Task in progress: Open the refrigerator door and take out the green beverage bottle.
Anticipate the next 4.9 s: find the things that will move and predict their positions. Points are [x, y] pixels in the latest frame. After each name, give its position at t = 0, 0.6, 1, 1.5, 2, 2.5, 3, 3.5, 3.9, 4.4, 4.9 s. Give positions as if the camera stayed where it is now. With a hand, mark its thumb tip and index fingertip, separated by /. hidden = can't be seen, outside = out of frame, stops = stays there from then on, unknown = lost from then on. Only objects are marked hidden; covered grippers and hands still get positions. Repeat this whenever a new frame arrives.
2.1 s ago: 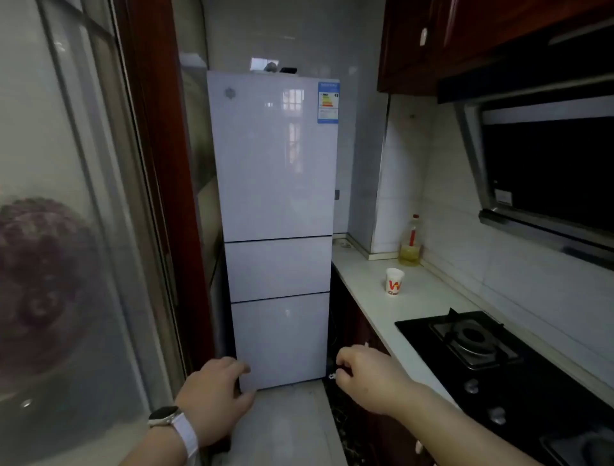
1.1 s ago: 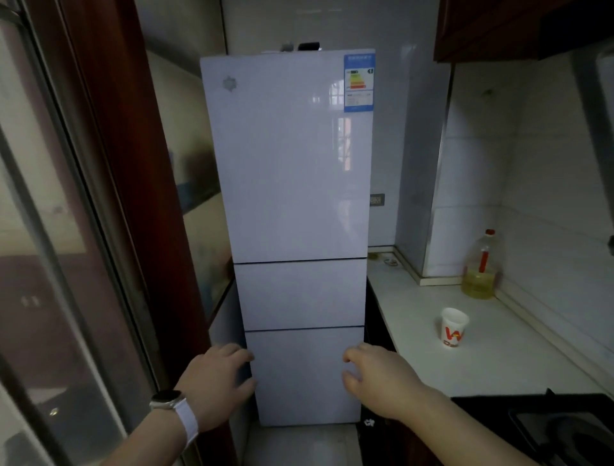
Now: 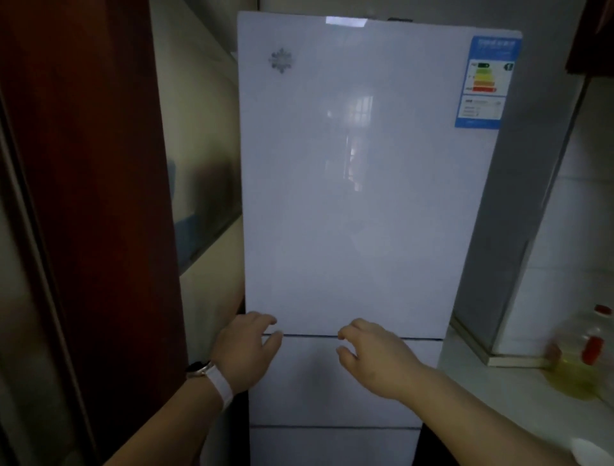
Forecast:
white upper refrigerator door: [365, 187] [365, 187] [373, 181] [374, 180] [370, 178] [378, 197] [435, 216] outside outside outside outside
left hand: [284, 330]/[277, 323] [270, 233]/[250, 227] [273, 216]/[250, 206] [272, 219]/[249, 212] [277, 245]/[253, 230] [259, 255]/[270, 246] [334, 314]/[327, 284] [499, 378]/[422, 316] outside outside outside
right hand: [337, 344]/[337, 335] [321, 270]/[316, 256] [308, 253]/[295, 227] [313, 254]/[297, 227] [315, 277]/[304, 242] [338, 330]/[329, 280] [376, 371]/[378, 309] outside outside outside outside

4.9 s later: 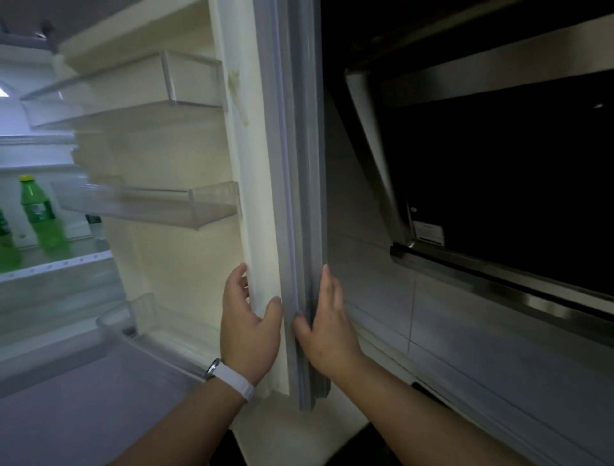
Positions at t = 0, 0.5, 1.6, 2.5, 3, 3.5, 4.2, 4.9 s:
white upper refrigerator door: [197, 207] [186, 205] [252, 201] stops
green soda bottle: [5, 240] [5, 240] [5, 240] [5, 240] [5, 240] outside outside outside
left hand: [277, 299]/[251, 263] [270, 304]/[252, 264] outside outside outside [4, 226]/outside outside outside
right hand: [295, 308]/[329, 260] [296, 308]/[329, 259] [24, 359]/[43, 350] outside/[8, 290] outside/[14, 245] [6, 246]/[14, 250] outside outside

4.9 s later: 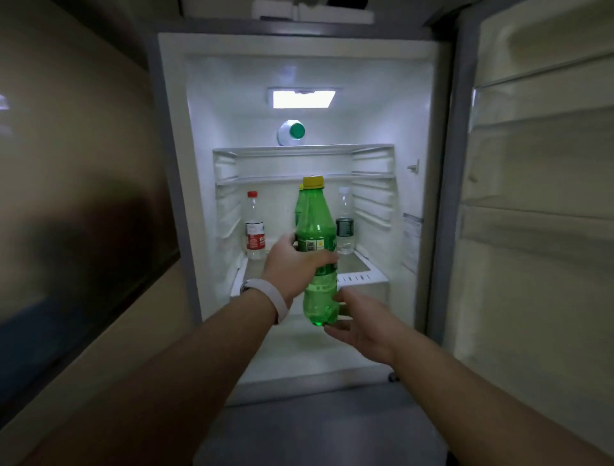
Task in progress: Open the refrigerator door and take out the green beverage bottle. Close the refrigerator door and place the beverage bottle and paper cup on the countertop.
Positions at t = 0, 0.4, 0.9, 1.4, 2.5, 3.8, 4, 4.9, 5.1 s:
white upper refrigerator door: [542, 231] [542, 231] [542, 231] [542, 231] outside hidden hidden [267, 312] [268, 294]
green soda bottle: [318, 253] [397, 297] outside outside hidden hidden hidden outside outside
yellow bottle cap: [313, 182] [398, 211] outside hidden hidden hidden hidden outside outside
left hand: [337, 257]/[322, 243] [425, 312]/[406, 287] outside unknown
right hand: [331, 300]/[322, 297] [410, 358]/[387, 347] outside unknown

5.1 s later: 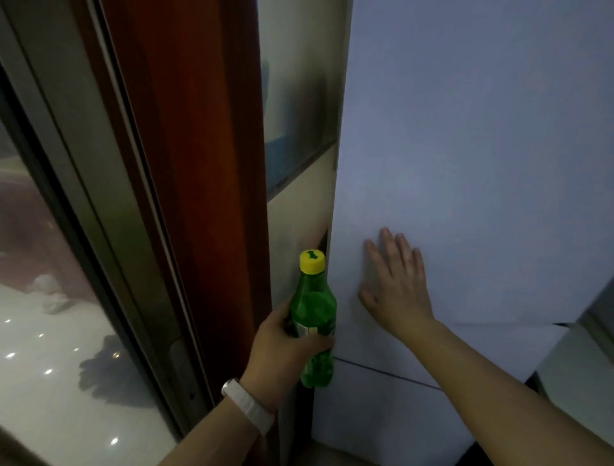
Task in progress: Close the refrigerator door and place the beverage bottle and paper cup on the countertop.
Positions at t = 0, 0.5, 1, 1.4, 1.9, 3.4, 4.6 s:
white upper refrigerator door: [465, 139] [452, 141] [450, 143] [466, 135] [497, 127] [497, 127] hidden
green soda bottle: [314, 320] [337, 285] [341, 270] [339, 276] [390, 281] outside outside
yellow bottle cap: [312, 260] [328, 235] [331, 227] [333, 229] [397, 222] outside outside
left hand: [329, 341]/[316, 300] [352, 300]/[341, 272] [354, 281]/[344, 258] [359, 289]/[342, 262] [405, 305]/[395, 271] outside outside
right hand: [367, 284]/[372, 239] [372, 252]/[363, 221] [375, 241]/[366, 216] [375, 254]/[369, 227] [406, 312]/[396, 316] outside outside

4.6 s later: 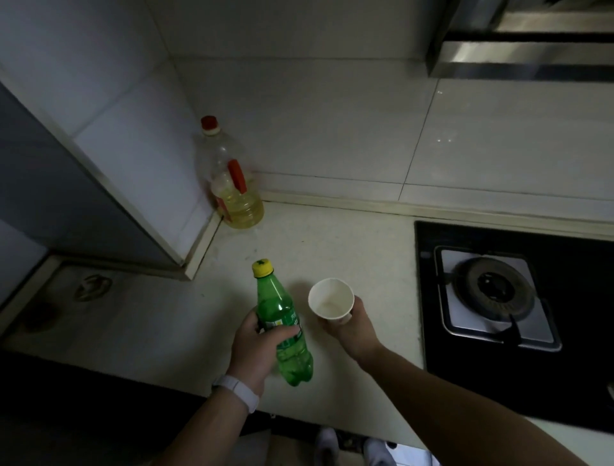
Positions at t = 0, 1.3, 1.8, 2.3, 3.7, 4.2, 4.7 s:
green soda bottle: [281, 325] outside outside outside hidden outside outside
white and red paper cup: [332, 303] outside outside hidden hidden hidden outside
yellow bottle cap: [262, 268] outside outside outside hidden hidden outside
left hand: [298, 331]/[288, 313] outside outside outside unknown
right hand: [318, 323]/[339, 297] outside outside unknown

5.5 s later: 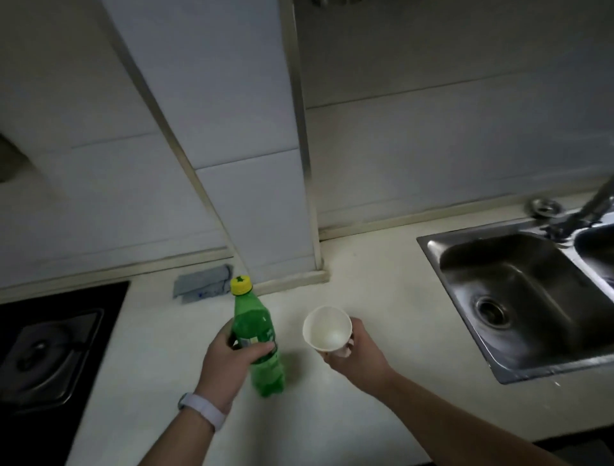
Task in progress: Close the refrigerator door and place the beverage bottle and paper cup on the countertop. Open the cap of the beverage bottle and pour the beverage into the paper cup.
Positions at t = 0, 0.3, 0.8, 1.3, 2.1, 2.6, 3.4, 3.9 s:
green soda bottle: [256, 338] [252, 335] [246, 343] [245, 321] [222, 346] [226, 340] [237, 344] [253, 352]
white and red paper cup: [328, 332] [324, 339] [320, 348] stops
yellow bottle cap: [241, 284] [227, 281] [222, 287] [238, 257] [234, 281] [245, 280] [258, 283] [273, 291]
left hand: [274, 349]/[265, 327] [273, 343]/[257, 321] [267, 351]/[253, 327] [263, 328]/[246, 302] [242, 351]/[229, 318] [243, 351]/[232, 312] [256, 358]/[245, 316] [268, 367]/[262, 326]
right hand: [323, 357]/[337, 329] [323, 365]/[331, 331] [328, 382]/[331, 338] [301, 270]/[302, 269] [214, 287]/[234, 285] [219, 290]/[248, 282] [235, 289]/[260, 286] [255, 298]/[276, 293]

